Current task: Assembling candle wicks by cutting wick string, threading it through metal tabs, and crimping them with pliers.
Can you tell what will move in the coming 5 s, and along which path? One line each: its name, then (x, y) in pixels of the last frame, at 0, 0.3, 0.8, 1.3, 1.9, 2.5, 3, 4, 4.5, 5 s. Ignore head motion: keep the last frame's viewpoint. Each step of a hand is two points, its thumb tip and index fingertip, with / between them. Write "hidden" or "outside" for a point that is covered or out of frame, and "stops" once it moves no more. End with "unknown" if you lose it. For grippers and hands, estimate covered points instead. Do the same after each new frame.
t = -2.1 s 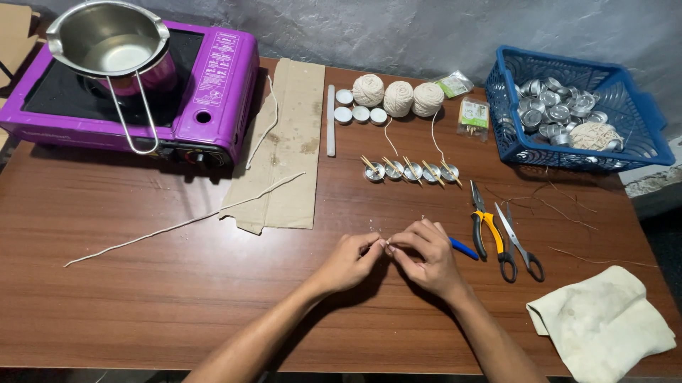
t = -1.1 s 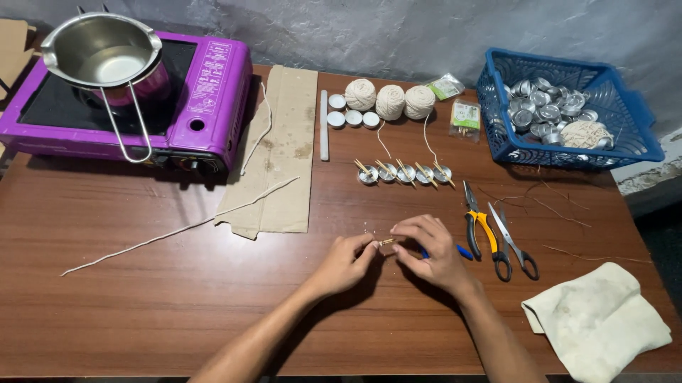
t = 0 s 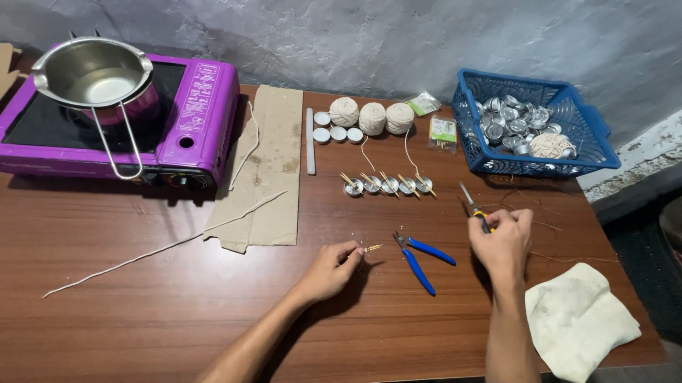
yellow and black needle-nose pliers: (478, 215) (478, 207) (404, 241) (398, 253) stops
short wick with toothpick holder: (371, 249) (362, 247) (355, 250) (358, 259) stops
left hand: (361, 251)/(360, 266) (347, 247)/(349, 261) (346, 249)/(346, 265) (348, 258)/(348, 276) stops
right hand: (480, 222)/(489, 227) (474, 215)/(468, 221) (392, 256)/(413, 252) (389, 264)/(405, 260) stops

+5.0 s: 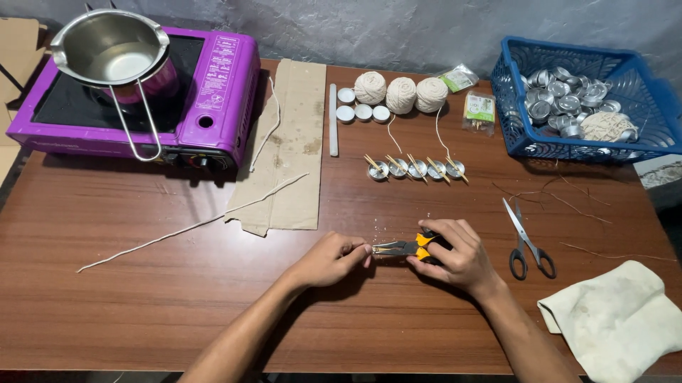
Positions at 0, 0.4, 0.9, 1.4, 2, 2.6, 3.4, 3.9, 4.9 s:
yellow and black needle-nose pliers: (421, 247) (420, 247) (421, 249) (422, 247) (444, 230) (413, 249) (416, 244) (404, 253) (403, 261)
short wick with toothpick holder: (378, 249) (378, 248) (379, 250) (377, 249) (388, 253) (392, 267) (381, 245) (376, 242) (382, 251)
left hand: (369, 248)/(367, 267) (368, 247)/(365, 267) (369, 249)/(366, 268) (367, 248)/(364, 269) (375, 255)/(376, 273) (389, 264)/(385, 280) (368, 243)/(365, 265) (362, 241)/(360, 263) (368, 249)/(364, 270)
right hand: (410, 255)/(433, 257) (410, 255)/(433, 256) (412, 255)/(435, 257) (416, 255)/(437, 256) (424, 240)/(448, 256) (399, 266)/(404, 266) (415, 262)/(396, 254) (400, 273)/(392, 272) (396, 280)/(404, 285)

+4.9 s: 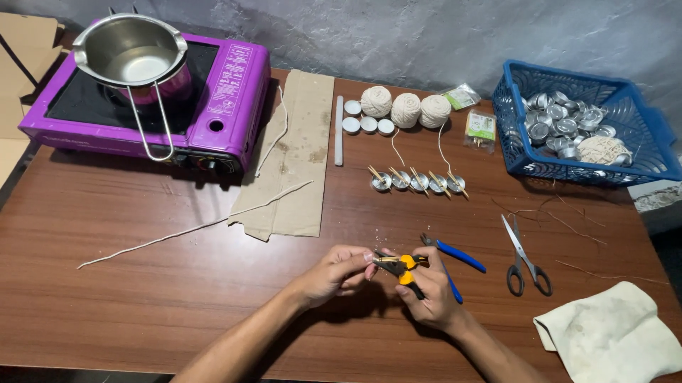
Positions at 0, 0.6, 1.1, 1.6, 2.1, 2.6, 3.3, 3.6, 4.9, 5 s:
short wick with toothpick holder: (386, 260) (387, 262) (388, 264) (387, 261) (388, 255) (388, 256) (373, 238) (376, 238) (373, 247) (373, 247)
left hand: (372, 257)/(368, 278) (374, 259)/(369, 279) (375, 259)/(367, 279) (374, 256)/(368, 278) (375, 255)/(371, 276) (375, 253)/(370, 275) (364, 243)/(367, 260) (366, 245)/(367, 261) (370, 246)/(372, 268) (371, 247)/(370, 270)
right hand: (399, 289)/(406, 295) (399, 292)/(400, 284) (399, 293)/(402, 287) (400, 292)/(401, 287) (403, 286)/(408, 289) (398, 287)/(387, 269) (411, 269)/(385, 281) (413, 271)/(386, 299) (412, 277)/(429, 297) (412, 279)/(403, 317)

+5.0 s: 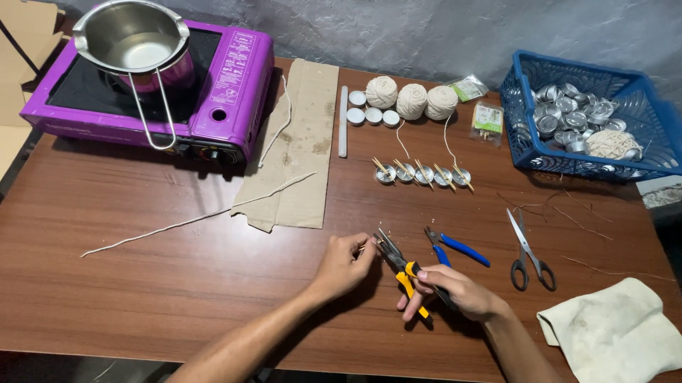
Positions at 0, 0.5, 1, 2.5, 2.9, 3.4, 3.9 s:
yellow and black needle-nose pliers: (406, 272) (405, 271) (405, 271) (401, 293) (396, 294) stops
short wick with toothpick holder: (377, 240) (377, 240) (377, 242) (390, 254) (384, 254) stops
left hand: (375, 241)/(374, 263) (374, 240)/(369, 263) (377, 243)/(377, 264) (383, 252)/(381, 275) (379, 251)/(375, 276) stops
right hand: (417, 273)/(406, 311) (416, 274)/(431, 293) (413, 277)/(412, 309) (395, 310)/(399, 311) (401, 323)/(400, 311) (400, 318)/(387, 307) (405, 314)/(384, 301)

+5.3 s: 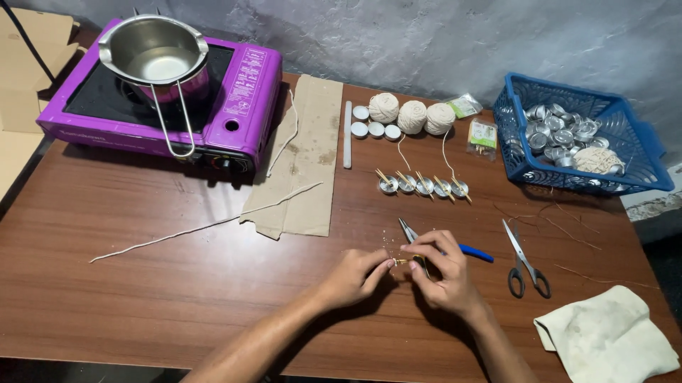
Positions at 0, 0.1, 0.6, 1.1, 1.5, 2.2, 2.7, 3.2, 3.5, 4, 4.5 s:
right hand: (412, 260)/(404, 250) (411, 264)/(397, 253) (398, 267)/(397, 263) (399, 267)/(395, 261) (399, 268)/(400, 264) (401, 269)/(399, 263) (403, 260)/(399, 256) (399, 262)/(397, 259) (399, 264)/(397, 258) (396, 266)/(398, 259) (395, 265)/(394, 263)

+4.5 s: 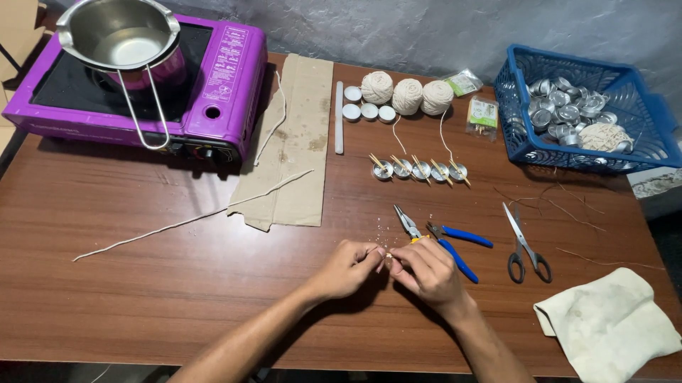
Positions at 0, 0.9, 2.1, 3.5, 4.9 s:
yellow and black needle-nose pliers: (415, 234) (421, 241) (447, 222) (426, 248) (426, 250)
short wick with toothpick holder: (389, 255) (388, 238) (376, 232) (381, 247) (383, 248)
left hand: (384, 253)/(379, 272) (379, 237)/(373, 260) (362, 229)/(347, 249) (367, 243)/(364, 260) (372, 241)/(368, 262)
right hand: (390, 257)/(389, 256) (411, 248)/(414, 235) (460, 223)/(447, 239) (416, 263)/(435, 263) (417, 263)/(437, 265)

